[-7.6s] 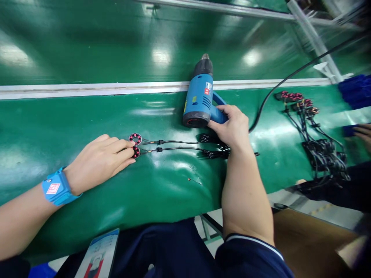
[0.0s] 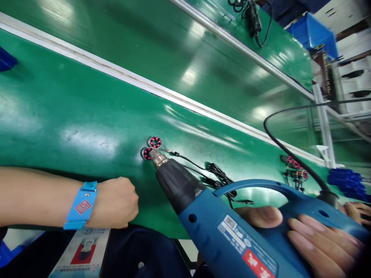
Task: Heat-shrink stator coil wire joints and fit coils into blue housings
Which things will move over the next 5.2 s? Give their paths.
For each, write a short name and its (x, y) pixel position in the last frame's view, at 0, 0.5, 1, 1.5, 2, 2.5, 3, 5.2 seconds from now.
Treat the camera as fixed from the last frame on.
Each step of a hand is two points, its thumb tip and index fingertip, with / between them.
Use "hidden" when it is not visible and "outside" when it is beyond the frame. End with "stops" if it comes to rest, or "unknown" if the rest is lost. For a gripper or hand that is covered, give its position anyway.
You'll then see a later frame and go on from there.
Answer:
blue heat gun: hidden (251, 237) (232, 233) (222, 124) (224, 122) stops
red stator coil with black cable: (196, 164) (196, 164) (196, 164) (196, 164) (216, 166) (210, 166) (208, 165) (210, 172)
left hand: (123, 217)/(117, 214) outside/(243, 254) (213, 237)/(257, 248) (157, 158)/(161, 151) (155, 147)/(159, 138) (157, 149)/(164, 137) (151, 149)/(158, 134) unknown

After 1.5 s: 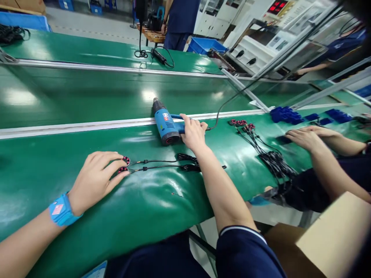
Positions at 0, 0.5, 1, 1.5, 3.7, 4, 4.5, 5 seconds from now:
red stator coil with black cable: (168, 161) (180, 156) (174, 158) (173, 158) (170, 162) stops
red stator coil with black cable: (168, 167) (168, 167) (168, 167) (168, 167) (173, 168) (174, 175) (174, 178) (181, 180)
left hand: (125, 171)/(125, 165) (125, 165)/(128, 157) (128, 165)/(128, 155) (125, 168)/(125, 155) unknown
right hand: (183, 133)/(182, 116) (145, 154)/(141, 153) (133, 155)/(133, 160) (139, 153)/(134, 146) (197, 173)/(193, 166) (204, 171)/(199, 167) (195, 159)/(200, 172) (147, 170)/(147, 171)

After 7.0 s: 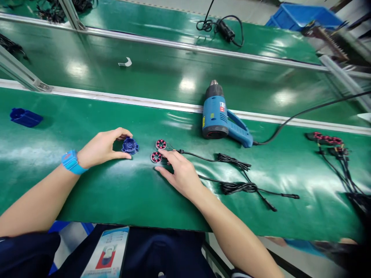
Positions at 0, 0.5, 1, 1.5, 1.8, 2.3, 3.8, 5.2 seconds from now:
red stator coil with black cable: (214, 181) (215, 185) (218, 186) (215, 185) (222, 186) (229, 184) (211, 179) (186, 176)
blue plastic housing: (130, 146) (149, 157) (152, 166) (157, 169) (159, 171) (160, 172) (154, 169) (154, 166)
left hand: (134, 158)/(132, 138) (146, 168)/(151, 142) (151, 177)/(157, 158) (157, 179)/(161, 161) (160, 184)/(162, 161) (159, 181)/(162, 166) (160, 179)/(154, 163) (157, 168)/(150, 162)
right hand: (158, 167)/(158, 152) (163, 166)/(163, 154) (164, 165)/(163, 154) (161, 178)/(160, 163) (169, 183)/(167, 158) (181, 177)/(181, 174) (167, 169)/(167, 171) (162, 174)/(152, 172)

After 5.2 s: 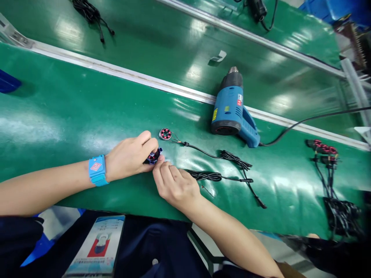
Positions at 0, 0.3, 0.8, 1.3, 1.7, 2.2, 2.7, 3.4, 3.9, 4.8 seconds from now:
red stator coil with black cable: (217, 157) (217, 157) (217, 157) (217, 157) (217, 157) (217, 157) (217, 157) (217, 157) (223, 162) (360, 210)
red stator coil with black cable: (196, 175) (203, 174) (203, 174) (204, 173) (203, 173) (204, 175) (203, 176) (197, 170) (220, 166) (343, 209)
blue plastic housing: (154, 156) (153, 157) (153, 156) (151, 156) (157, 152) (153, 151) (147, 152) (149, 152) (170, 151) (327, 166)
left hand: (158, 159)/(150, 152) (153, 162)/(149, 151) (153, 162)/(149, 151) (152, 162)/(151, 149) (155, 161)/(156, 155) (149, 164)/(162, 155) (153, 164)/(149, 141) (152, 166)/(152, 141) (154, 163)/(152, 137) (151, 162)/(152, 141)
right hand: (162, 166)/(152, 162) (162, 162)/(161, 160) (164, 165)/(160, 160) (163, 162)/(156, 154) (160, 162)/(156, 154) (162, 165)/(164, 156) (147, 171)/(155, 150) (202, 176)/(208, 169) (231, 177)/(240, 175) (297, 167)/(307, 167)

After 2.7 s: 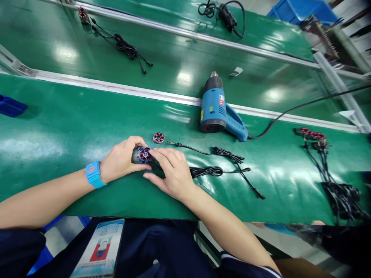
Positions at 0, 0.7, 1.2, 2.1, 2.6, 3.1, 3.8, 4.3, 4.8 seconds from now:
red stator coil with black cable: (210, 153) (210, 153) (218, 158) (357, 192) (338, 180) stops
red stator coil with black cable: (196, 171) (192, 168) (215, 162) (341, 193) (330, 181) stops
blue plastic housing: (143, 155) (145, 155) (166, 153) (317, 152) (303, 136) stops
pair of stator coils with bundled black cables: (121, 44) (121, 44) (121, 44) (121, 44) (121, 44) (121, 44) outside (189, 80) (191, 121)
left hand: (151, 166)/(145, 145) (149, 168)/(147, 145) (151, 165)/(147, 142) (149, 165)/(148, 145) (153, 137)/(154, 127) (189, 68)/(192, 55) (165, 28)/(174, 21) (163, 88)/(177, 80) (155, 82)/(159, 63)
right hand: (145, 173)/(150, 152) (199, 174)/(204, 166) (226, 172)/(234, 169) (290, 157)/(299, 156) (276, 147)/(277, 146) (230, 132)/(237, 118) (244, 132)/(254, 120) (203, 118)/(178, 119) (184, 122)/(181, 117)

